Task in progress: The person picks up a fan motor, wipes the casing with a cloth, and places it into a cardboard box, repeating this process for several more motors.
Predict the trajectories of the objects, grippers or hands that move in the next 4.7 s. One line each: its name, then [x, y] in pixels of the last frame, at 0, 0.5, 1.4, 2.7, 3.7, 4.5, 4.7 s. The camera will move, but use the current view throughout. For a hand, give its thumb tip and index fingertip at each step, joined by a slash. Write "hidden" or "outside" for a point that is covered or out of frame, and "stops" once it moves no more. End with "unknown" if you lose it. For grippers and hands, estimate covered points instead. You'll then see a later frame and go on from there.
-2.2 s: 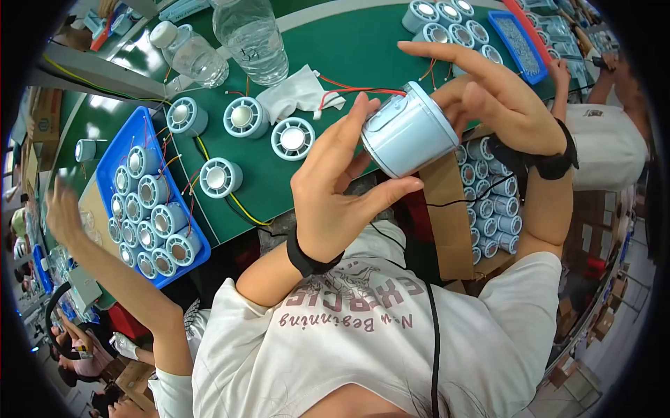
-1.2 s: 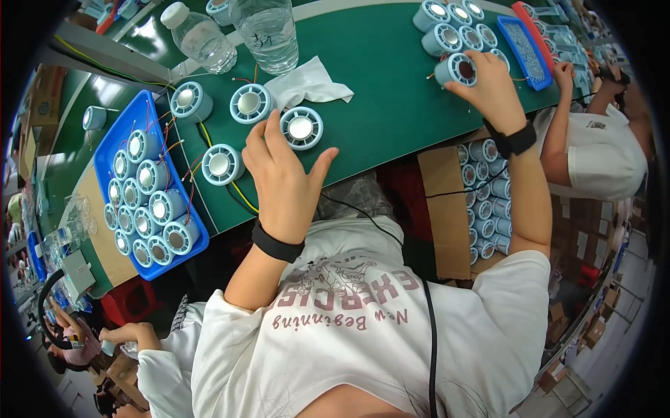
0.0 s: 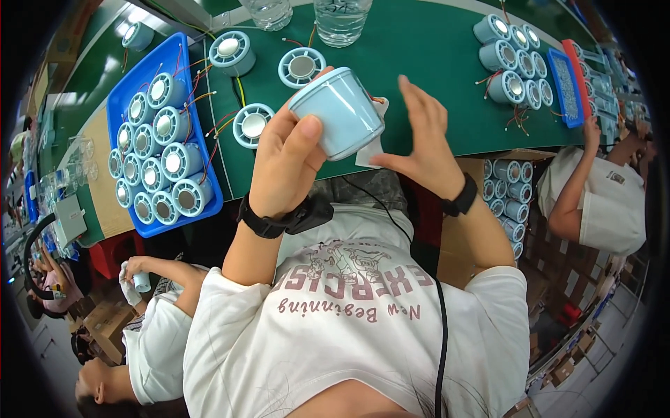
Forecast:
light blue fan motor: [337, 113] [326, 144] [381, 172] [374, 152] [410, 156] [478, 33] [478, 33]
white wiping cloth: [374, 141] [444, 129] [441, 157] [484, 162] hidden hidden hidden
left hand: [312, 118]/[328, 78] [295, 132]/[327, 73] [398, 255]/[332, 76] [399, 205]/[348, 97] [398, 188]/[419, 117] [401, 202]/[418, 174] [406, 207]/[425, 183]
right hand: [385, 137]/[392, 100] [436, 135]/[437, 72] [396, 189]/[411, 118] [482, 150]/[487, 114] [419, 178]/[420, 103] outside outside

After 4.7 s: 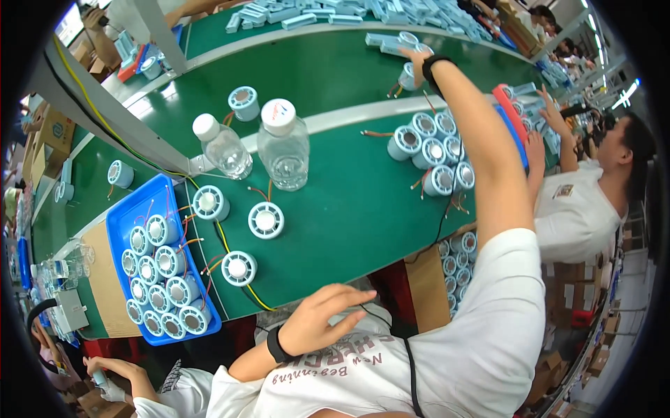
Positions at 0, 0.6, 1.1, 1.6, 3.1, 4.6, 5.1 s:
light blue fan motor: [408, 76] [384, 149] [389, 243] [393, 255] hidden hidden hidden
light blue fan motor: [244, 102] [244, 102] hidden hidden [352, 107] [388, 286] [416, 197]
white wiping cloth: hidden hidden [447, 232] [440, 235] hidden [433, 265] hidden
left hand: [360, 314]/[370, 295] [377, 267]/[352, 212] [381, 282]/[356, 228] [359, 262]/[386, 262] [347, 290]/[343, 249] [359, 289]/[381, 271] [350, 285]/[353, 257]
right hand: [416, 84]/[403, 56] [394, 150]/[379, 126] [419, 239]/[392, 203] [423, 273]/[379, 231] [372, 120]/[346, 85] [411, 302]/[389, 243] [408, 206]/[429, 183]

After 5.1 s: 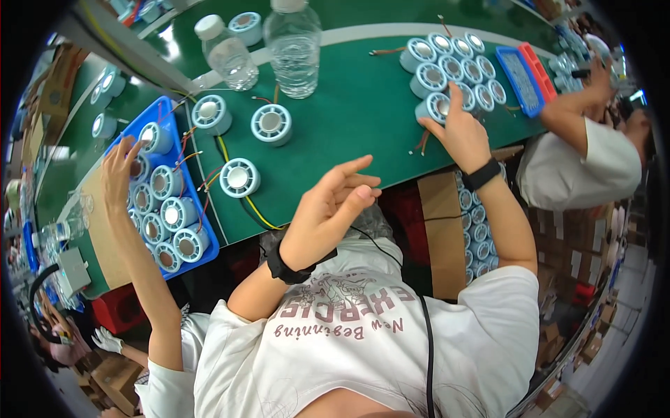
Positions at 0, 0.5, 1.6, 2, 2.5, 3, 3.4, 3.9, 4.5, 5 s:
light blue fan motor: [246, 27] [246, 27] [401, 167] [401, 198] [387, 201] [456, 199] [503, 228] hidden hidden hidden
light blue fan motor: [271, 123] [271, 123] [271, 123] [271, 123] [271, 123] [271, 123] [273, 125] [270, 129] [293, 152] [291, 153]
white wiping cloth: hidden hidden [453, 158] [461, 168] [446, 169] [490, 199] hidden hidden hidden hidden
left hand: [364, 189]/[368, 160] [343, 212]/[350, 185] [393, 206]/[386, 133] [378, 215]/[356, 132] [341, 185]/[388, 175] [340, 170]/[332, 135] [288, 130]/[257, 104] [283, 136]/[255, 106] [317, 173]/[295, 132] [322, 220]/[326, 183]
right hand: [425, 120]/[447, 99] outside [430, 205]/[397, 123] [434, 197]/[396, 135] [427, 222]/[382, 149] [463, 234]/[459, 166] [493, 232]/[508, 219] [482, 192]/[502, 187] outside [263, 15]/[202, 25]

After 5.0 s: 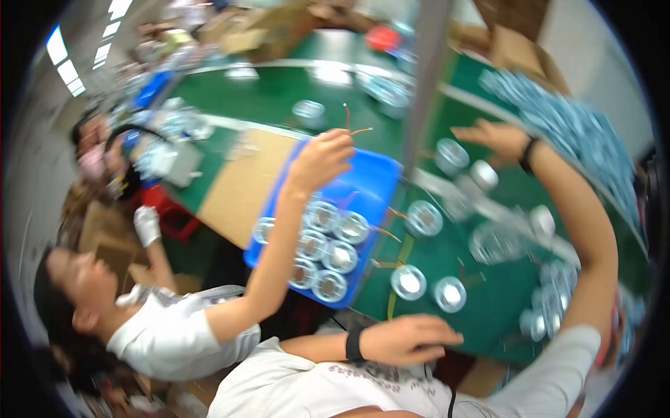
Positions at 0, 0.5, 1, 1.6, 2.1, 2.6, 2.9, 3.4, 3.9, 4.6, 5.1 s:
light blue fan motor: [451, 157] [457, 160] [601, 235] [499, 374] [481, 381] [495, 401] [495, 414] hidden hidden hidden hidden
light blue fan motor: [450, 294] [450, 294] [450, 294] [450, 294] [450, 294] [450, 294] [444, 287] [449, 295] [453, 339] [456, 366] [453, 357]
white wiping cloth: hidden hidden hidden [514, 376] [499, 381] [494, 417] [494, 410] [493, 397] [492, 378] [484, 366] [487, 368]
left hand: [437, 350]/[460, 333] [436, 346]/[458, 332] [434, 364]/[456, 351] [454, 378]/[487, 337] [461, 366]/[468, 364] [448, 330]/[459, 297] [445, 298]/[450, 259] [450, 309]/[448, 261] [458, 327]/[463, 299] [438, 399]/[474, 343] [441, 386]/[470, 338]
right hand: [488, 164]/[450, 133] [477, 170]/[453, 153] [602, 244]/[608, 206] [480, 384]/[508, 342] [461, 406]/[496, 343] [480, 409]/[501, 395] [488, 410]/[502, 414] [499, 409]/[511, 417] [468, 383]/[506, 360] [449, 374]/[484, 345] [460, 377]/[494, 356]

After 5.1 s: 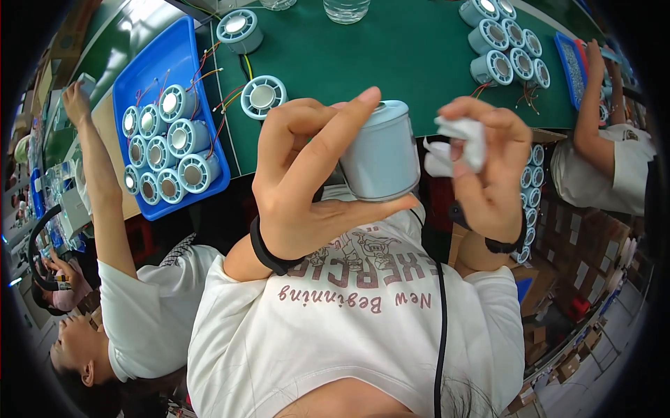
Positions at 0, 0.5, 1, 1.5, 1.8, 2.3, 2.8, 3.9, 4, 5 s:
light blue fan motor: [380, 152] [383, 172] [389, 187] [415, 161] [446, 197] [526, 182] [508, 221] hidden hidden hidden
light blue fan motor: [141, 20] [141, 20] [141, 20] [141, 20] [141, 20] [141, 20] [141, 20] outside outside [451, 138]
white wiping cloth: [456, 145] [414, 195] [459, 163] [491, 166] [491, 193] [544, 214] hidden hidden hidden [524, 142]
left hand: [403, 207]/[373, 102] [404, 214]/[370, 120] [407, 249]/[356, 134] [418, 218]/[406, 135] [424, 234]/[473, 136] [383, 171]/[313, 56] [368, 135]/[368, 78] [375, 170]/[394, 141] [373, 169]/[391, 140] [450, 192]/[442, 92]
right hand: [422, 180]/[454, 118] [425, 208]/[415, 187] [463, 152]/[455, 127] [500, 159]/[487, 122] [458, 219]/[441, 137] [514, 213]/[547, 167] [500, 219]/[519, 223] outside outside [529, 166]/[494, 98]

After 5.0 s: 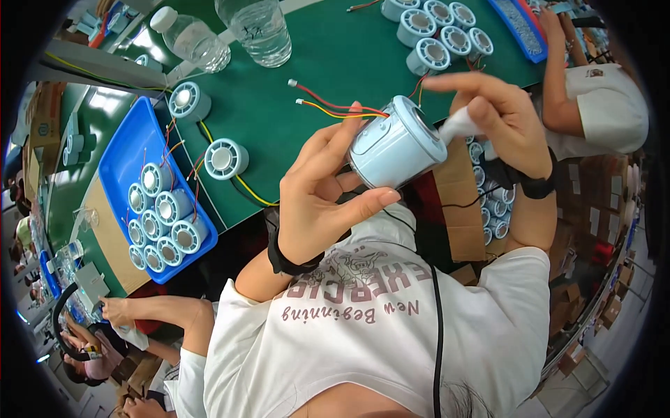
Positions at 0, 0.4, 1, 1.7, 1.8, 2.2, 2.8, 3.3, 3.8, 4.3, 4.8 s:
light blue fan motor: [397, 144] [402, 171] [386, 156] [425, 184] [433, 182] [516, 230] hidden hidden hidden hidden hidden
light blue fan motor: [96, 96] [96, 96] [96, 96] [96, 96] [96, 96] [96, 96] [96, 96] [96, 96] [96, 96] hidden [392, 113]
white wiping cloth: [460, 125] [457, 141] [458, 133] [472, 178] [479, 183] [486, 162] [497, 118] [505, 66] [489, 76] [474, 86] [460, 96]
left hand: [396, 201]/[360, 112] [370, 198]/[367, 141] [356, 200]/[358, 136] [413, 228]/[407, 151] [419, 225]/[421, 156] [411, 183]/[436, 152] [390, 161]/[405, 127] [375, 183]/[386, 154] [355, 188]/[364, 164] [347, 197]/[353, 162] [383, 162]/[360, 111]
right hand: [466, 149]/[422, 92] [431, 194]/[394, 118] [449, 158]/[414, 98] [434, 217]/[425, 131] [440, 219]/[436, 139] [508, 241]/[528, 224] [498, 217]/[526, 209] [506, 39]/[476, 3] outside outside [421, 159]/[383, 73]

